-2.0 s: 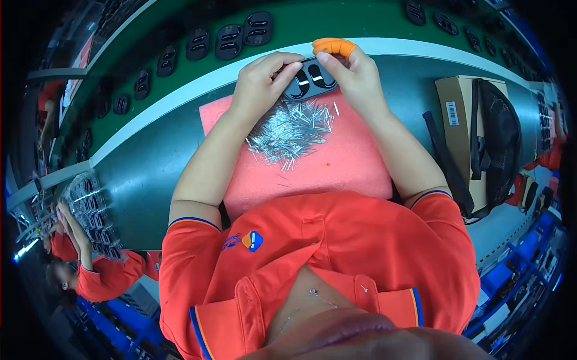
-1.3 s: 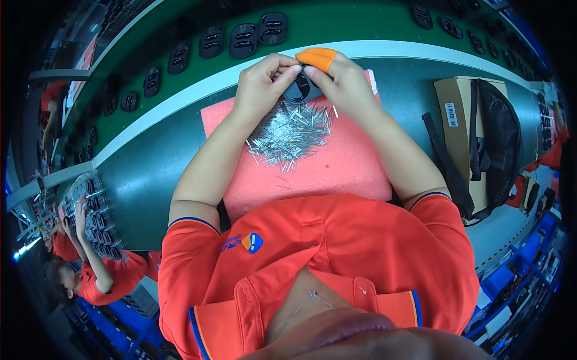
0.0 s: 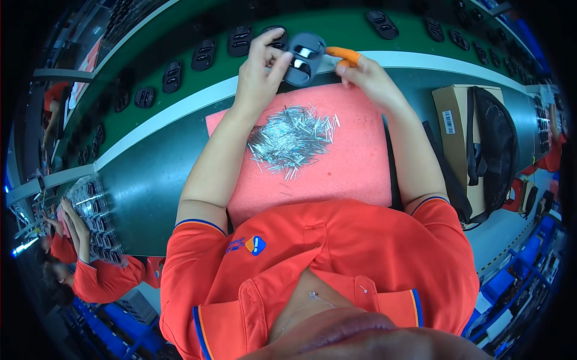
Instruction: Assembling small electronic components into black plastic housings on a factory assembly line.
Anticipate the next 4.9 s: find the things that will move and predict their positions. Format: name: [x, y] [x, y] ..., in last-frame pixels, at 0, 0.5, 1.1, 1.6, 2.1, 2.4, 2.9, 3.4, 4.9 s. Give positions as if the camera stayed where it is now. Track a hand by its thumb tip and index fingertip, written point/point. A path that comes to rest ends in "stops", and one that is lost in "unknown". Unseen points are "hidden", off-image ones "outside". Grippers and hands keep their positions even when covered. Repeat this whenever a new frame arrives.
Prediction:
black oval plastic housing: [304, 59] [321, 85] [318, 88] [374, 36] [431, 30] stops
black oval plastic housing: [274, 38] [274, 38] [274, 38] [274, 38] [335, 35] [306, 60] [323, 86] [320, 90] [405, 19]
left hand: [289, 57]/[278, 36] [318, 72]/[316, 66] [321, 73]/[318, 66] [322, 50]/[312, 33] [321, 31]/[320, 12] [297, 57]/[299, 46] [314, 77]/[313, 70] [315, 79]/[313, 72] [347, 14]/[344, 2]
right hand: [336, 70]/[330, 64] [330, 63]/[330, 53] [329, 67]/[328, 58] [394, 45]/[400, 38] [334, 99]/[325, 87] [333, 108]/[330, 100] [345, 56]/[341, 49] [328, 69]/[324, 60] [334, 124]/[327, 113]

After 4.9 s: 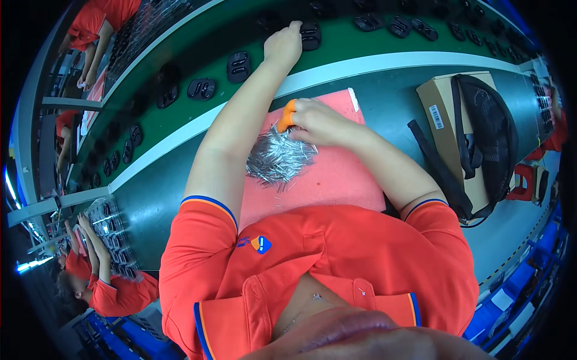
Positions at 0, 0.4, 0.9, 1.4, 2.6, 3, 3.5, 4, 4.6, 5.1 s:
black oval plastic housing: [309, 36] [309, 36] [309, 36] [309, 36] [309, 36] [309, 36] [276, 60] [181, 109] [195, 116] [211, 129]
black oval plastic housing: hidden [246, 69] [220, 100] [241, 114] [182, 149] [201, 132] [274, 51] stops
left hand: [300, 34]/[297, 23] [245, 66]/[251, 56] [227, 89]/[232, 84] [249, 98]/[250, 93] [208, 128]/[206, 123] [222, 107]/[221, 99] [263, 55]/[266, 41] [188, 107]/[192, 93] [199, 106]/[204, 94] [217, 118]/[217, 110]
right hand: [290, 137]/[284, 127] [282, 129]/[281, 123] [278, 123]/[278, 119] [276, 98]/[271, 89] [214, 117]/[215, 111] [232, 107]/[231, 94] [279, 70]/[294, 59] [232, 141]/[230, 134] [233, 136]/[235, 129] [228, 99]/[228, 92]

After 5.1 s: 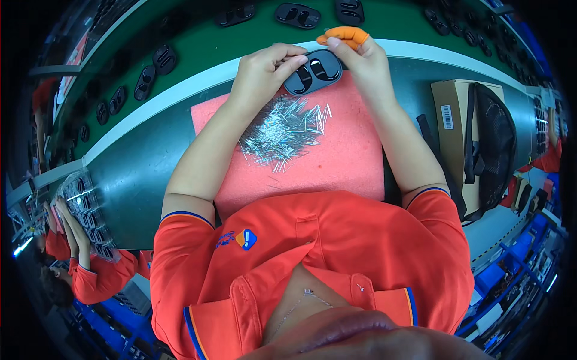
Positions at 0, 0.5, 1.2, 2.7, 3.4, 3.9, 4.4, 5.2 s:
black oval plastic housing: [313, 73] [311, 73] [416, 24] [439, 17] [439, 17] [439, 17] [439, 17] hidden
black oval plastic housing: [298, 15] [298, 15] hidden [289, 54] [311, 71] [310, 73] [305, 76] [449, 21]
black oval plastic housing: [145, 83] [145, 83] [145, 83] [145, 83] [145, 83] [145, 83] [145, 83] [207, 57]
left hand: [303, 61]/[303, 52] [305, 58]/[303, 51] [386, 7]/outside [280, 41]/[282, 37] [300, 57]/[298, 49] [301, 59]/[298, 52] [302, 61]/[299, 50] [216, 29]/[200, 30]
right hand: [330, 42]/[325, 33] [319, 48]/[313, 40] [425, 35]/[431, 30] [314, 81]/[311, 74] [323, 45]/[320, 35] [316, 47]/[311, 40] [309, 52]/[304, 41] [430, 17]/[445, 19]

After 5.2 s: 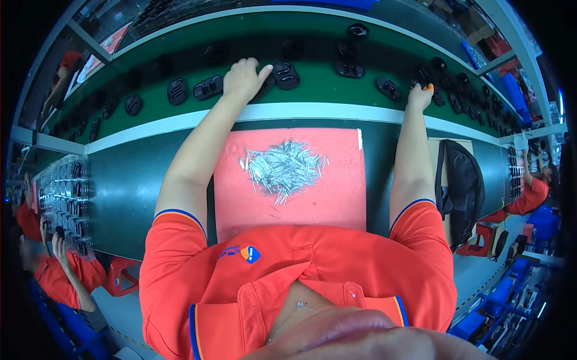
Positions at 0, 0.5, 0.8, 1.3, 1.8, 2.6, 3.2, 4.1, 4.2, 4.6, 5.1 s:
black oval plastic housing: [389, 88] [360, 71] [353, 79] [360, 84] [228, 156] [144, 185] stops
black oval plastic housing: [421, 78] [395, 66] [395, 66] [395, 66] hidden hidden hidden hidden hidden hidden hidden
black oval plastic housing: [349, 69] [349, 69] [329, 56] [336, 63] [184, 163] [169, 183] stops
black oval plastic housing: [286, 76] [286, 76] [284, 70] [291, 80] [144, 150] [129, 171] stops
black oval plastic housing: [262, 86] [259, 88] [263, 86] [268, 92] [136, 178] [125, 198] stops
black oval plastic housing: [208, 87] [208, 87] [208, 87] [208, 87] [208, 87] [208, 87] [237, 82] [251, 119] [251, 122] [248, 124] [244, 126]
left hand: [262, 69]/[246, 67] [272, 64]/[263, 63] [278, 63]/[271, 62] [280, 69]/[275, 70] [131, 145]/[130, 146] [118, 157]/[117, 154] [241, 83]/[231, 72] [243, 113]/[241, 101] [244, 115]/[243, 108] stops
right hand: [408, 77]/[419, 77] [361, 56]/[366, 53] [345, 56]/[354, 56] [350, 60]/[358, 63] [193, 139]/[203, 131] [172, 163]/[172, 153] [258, 138]/[260, 132] [271, 93]/[269, 87] [266, 96]/[265, 90] [254, 107]/[254, 99] [250, 112]/[248, 102]

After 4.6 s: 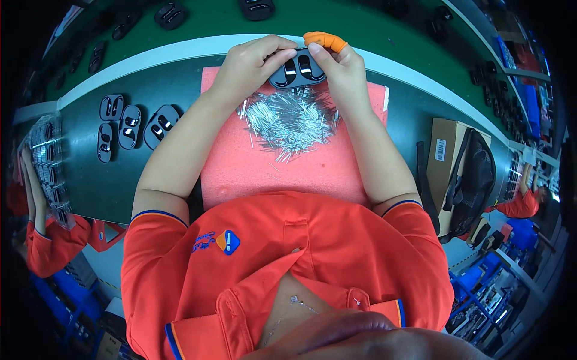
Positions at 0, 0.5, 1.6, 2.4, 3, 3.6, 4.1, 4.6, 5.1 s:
black oval plastic housing: [298, 68] [294, 71] [387, 22] stops
black oval plastic housing: [257, 7] [257, 7] [275, 45] [310, 70] [296, 71] [402, 41] stops
black oval plastic housing: [170, 15] [170, 15] [170, 15] [170, 15] [170, 15] [254, 6] [303, 33] [318, 62] [312, 62]
left hand: [291, 56]/[291, 46] [290, 56]/[288, 44] [263, 34]/[264, 26] [294, 52]/[294, 43] [288, 50]/[283, 41] [244, 0]/outside [284, 20]/[278, 1] [304, 47]/[306, 38] [304, 47]/[303, 38]
right hand: [311, 47]/[310, 36] [303, 53]/[302, 38] [301, 57]/[299, 50] [314, 44]/[313, 35] [299, 52]/[297, 35] [328, 64]/[333, 44] [325, 68]/[330, 60] [338, 35]/[334, 26] [322, 38]/[317, 31]

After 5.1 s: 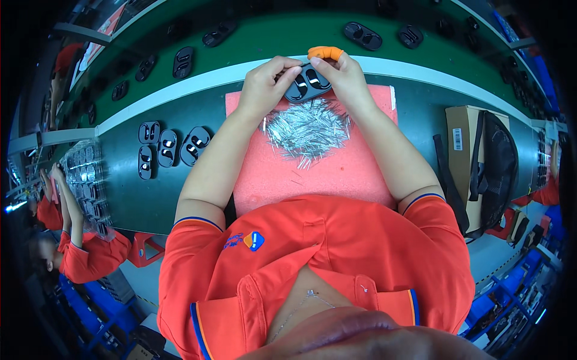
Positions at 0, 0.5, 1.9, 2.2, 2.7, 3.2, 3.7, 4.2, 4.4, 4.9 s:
black oval plastic housing: [308, 82] [316, 79] [366, 44] stops
black oval plastic housing: [218, 33] [218, 33] [276, 55] [275, 54] [311, 83] [311, 84] [311, 83] [337, 43] stops
black oval plastic housing: [183, 62] [183, 62] [183, 62] [183, 62] [183, 62] [183, 62] [183, 62] [266, 34] [274, 30] [281, 43]
left hand: [299, 71]/[297, 64] [267, 80]/[260, 64] [264, 57]/[257, 44] [260, 50]/[264, 46] [300, 71]/[299, 65] [303, 72]/[300, 65] [301, 68]/[295, 58] [268, 48]/[259, 42] [277, 45]/[273, 42] [275, 50]/[266, 40]
right hand: [311, 61]/[308, 56] [314, 71]/[315, 52] [307, 103]/[307, 96] [307, 91]/[306, 85] [327, 55]/[323, 47] [315, 62]/[313, 53] [316, 68]/[313, 50] [314, 95]/[315, 83] [309, 105]/[313, 97] [312, 73]/[310, 66]

